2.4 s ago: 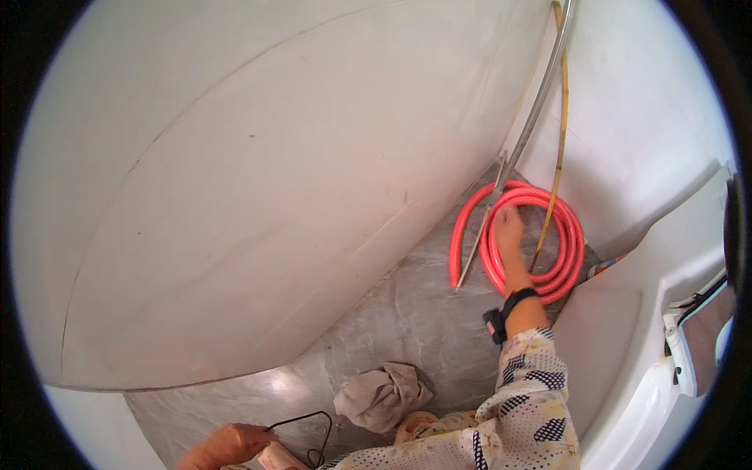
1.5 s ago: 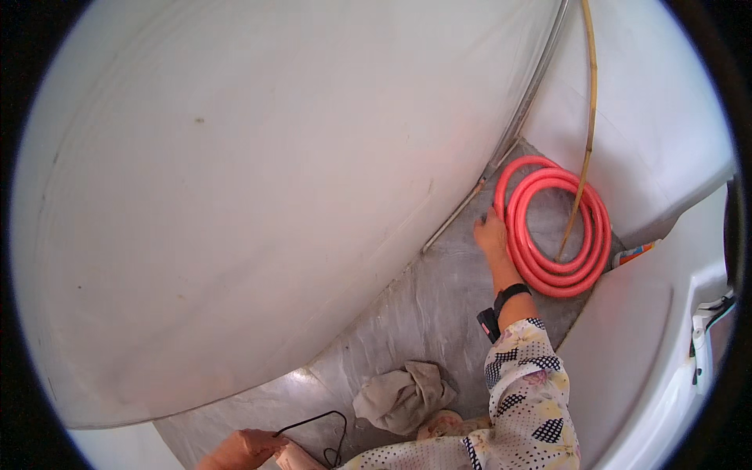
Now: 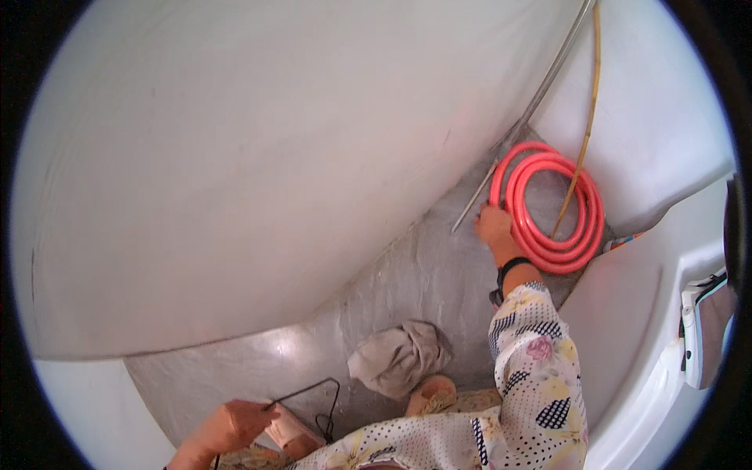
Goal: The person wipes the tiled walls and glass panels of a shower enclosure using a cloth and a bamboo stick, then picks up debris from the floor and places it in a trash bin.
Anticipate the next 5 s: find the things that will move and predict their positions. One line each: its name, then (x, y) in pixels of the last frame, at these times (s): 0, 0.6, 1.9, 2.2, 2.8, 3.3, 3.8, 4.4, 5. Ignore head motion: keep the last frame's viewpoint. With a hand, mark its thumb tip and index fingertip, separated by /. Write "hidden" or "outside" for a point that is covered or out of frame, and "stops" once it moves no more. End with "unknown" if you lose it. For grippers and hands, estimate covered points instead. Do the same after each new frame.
grey cloth: (399, 358) (385, 377) (439, 219) (378, 304) (497, 82) (455, 184) (520, 95) outside hidden
left hand: (270, 429)/(278, 420) (247, 404)/(258, 396) (248, 412)/(259, 403) (249, 390)/(255, 375) (167, 373)/(148, 338) outside/(149, 466) outside unknown
right hand: (479, 223)/(484, 217) (414, 366)/(398, 359) (422, 235)/(434, 214) (397, 268)/(396, 253) (481, 76)/(501, 56) (445, 176)/(452, 167) (484, 89)/(488, 76) (506, 10)/outside unknown

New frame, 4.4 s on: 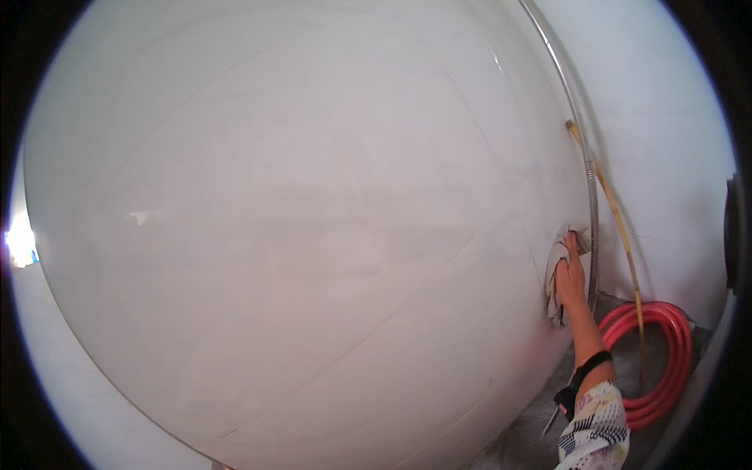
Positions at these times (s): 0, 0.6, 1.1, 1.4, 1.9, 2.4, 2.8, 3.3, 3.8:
grey cloth: (562, 270) (311, 382) (307, 112) (264, 365) hidden (178, 364) (121, 79) (88, 195) (64, 323)
left hand: outside/(267, 467) outside outside/(281, 469) outside/(272, 462) outside/(265, 450) outside/(257, 452) outside/(270, 459) outside/(258, 454) outside/(263, 459)
right hand: (563, 260)/(570, 232) (318, 394)/(293, 365) (301, 145)/(290, 91) (287, 390)/(247, 355) unknown

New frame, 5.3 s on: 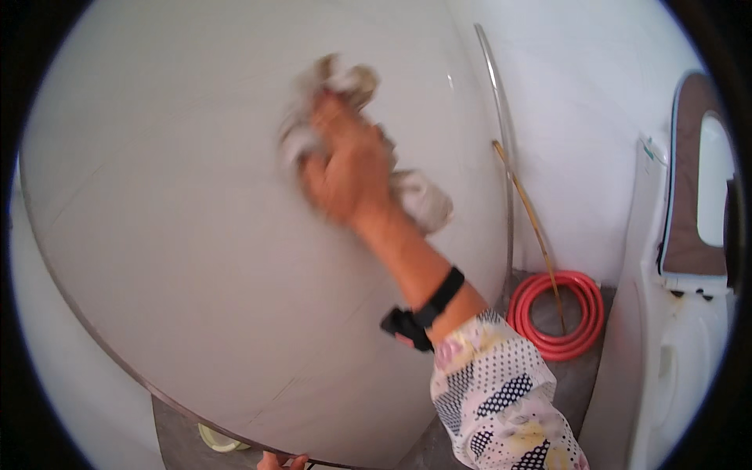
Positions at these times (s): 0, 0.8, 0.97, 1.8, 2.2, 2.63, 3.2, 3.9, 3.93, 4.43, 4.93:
grey cloth: (347, 129) (489, 251) (473, 352) (447, 261) (438, 231) (423, 233) (305, 362) (340, 431) (340, 429) (368, 171) (328, 378)
left hand: (307, 456)/(294, 445) (294, 460)/(292, 461) (297, 461)/(295, 465) (305, 444)/(291, 434) (313, 442)/(297, 431) (318, 447)/(299, 437) (319, 453)/(288, 428) (313, 455)/(290, 421) (313, 456)/(290, 422) (305, 457)/(277, 418) (304, 464)/(284, 436)
right hand: (319, 172)/(327, 116) (483, 235)/(486, 230) (475, 333)/(479, 328) (440, 257)/(452, 234) (432, 233)/(438, 202) (406, 243)/(415, 209) (316, 387)/(287, 360) (331, 438)/(310, 435) (330, 438)/(310, 435) (345, 164)/(366, 132) (327, 405)/(323, 378)

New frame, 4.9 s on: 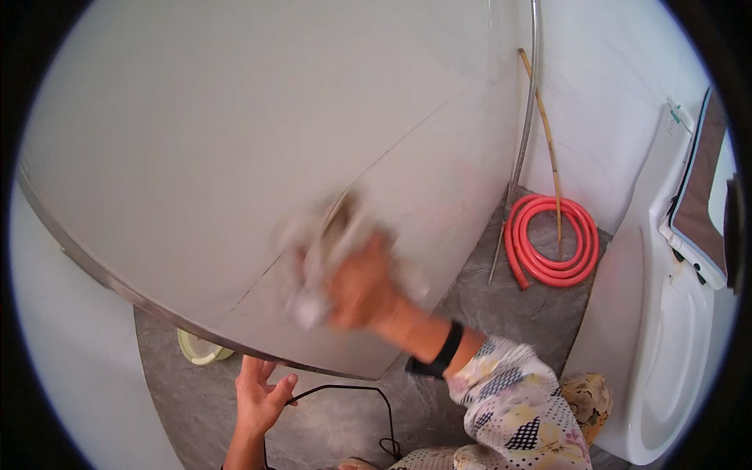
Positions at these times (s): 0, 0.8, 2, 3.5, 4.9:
grey cloth: (333, 253) (392, 209) (336, 286) (438, 158) (472, 222)
left hand: (294, 375)/(270, 337) (305, 361)/(280, 328) (318, 359)/(268, 316) (297, 367)/(273, 341) (293, 354)/(270, 330)
right hand: (328, 290)/(327, 251) (388, 242)/(391, 199) (315, 326)/(296, 291) (440, 189)/(448, 142) (466, 228)/(477, 206)

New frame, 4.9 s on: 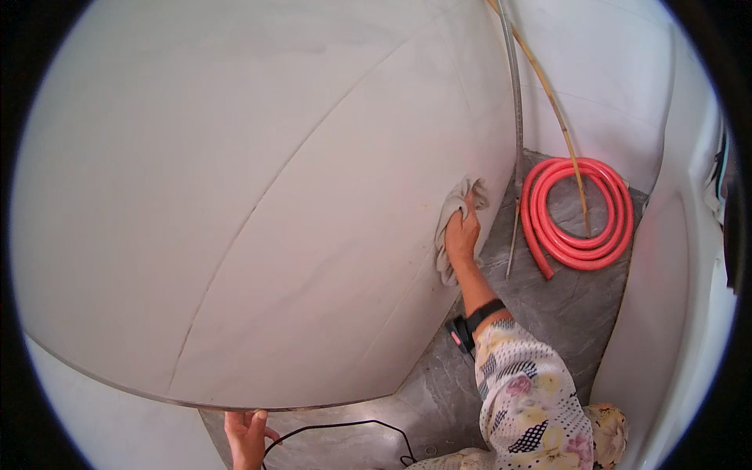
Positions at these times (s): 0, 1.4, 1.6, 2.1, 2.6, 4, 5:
grey cloth: (457, 223) (458, 213) (399, 209) (448, 289) (433, 282) (349, 336) (488, 217)
left hand: (264, 412)/(243, 389) (263, 408)/(243, 385) (256, 414)/(237, 391) (260, 404)/(239, 380) (371, 409)/(354, 370) (330, 355)/(326, 326) (261, 314)/(225, 295)
right hand: (451, 233)/(460, 201) (451, 200)/(461, 182) (395, 220)/(406, 176) (459, 263)/(454, 256) (417, 274)/(428, 245) (359, 321)/(351, 299) (479, 221)/(481, 202)

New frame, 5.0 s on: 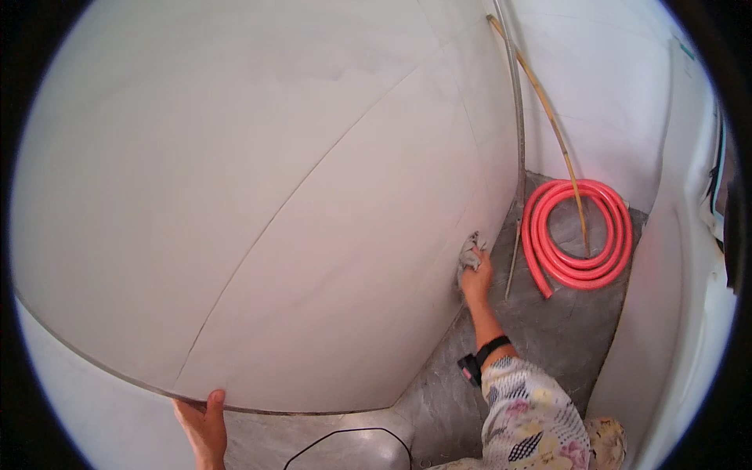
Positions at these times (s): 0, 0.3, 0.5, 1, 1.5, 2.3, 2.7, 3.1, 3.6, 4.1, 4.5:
grey cloth: (471, 256) (472, 198) (443, 209) (465, 189) (462, 176) (467, 276) (389, 73) (341, 357) (365, 347) (395, 335) (407, 333)
left hand: (212, 394)/(178, 371) (211, 399)/(178, 377) (208, 401)/(176, 381) (214, 401)/(181, 379) (218, 398)/(185, 374) (218, 403)/(187, 380) (218, 403)/(189, 380) (203, 409)/(181, 386) (207, 384)/(182, 357) (210, 399)/(186, 374) (209, 398)/(186, 375)
right hand: (461, 261)/(463, 240) (462, 220)/(462, 192) (450, 229)/(445, 199) (454, 209)/(456, 176) (451, 198)/(455, 169) (463, 271)/(472, 255) (384, 110)/(378, 73) (343, 377)/(333, 369) (363, 365)/(362, 338) (394, 349)/(398, 321) (412, 338)/(420, 315)

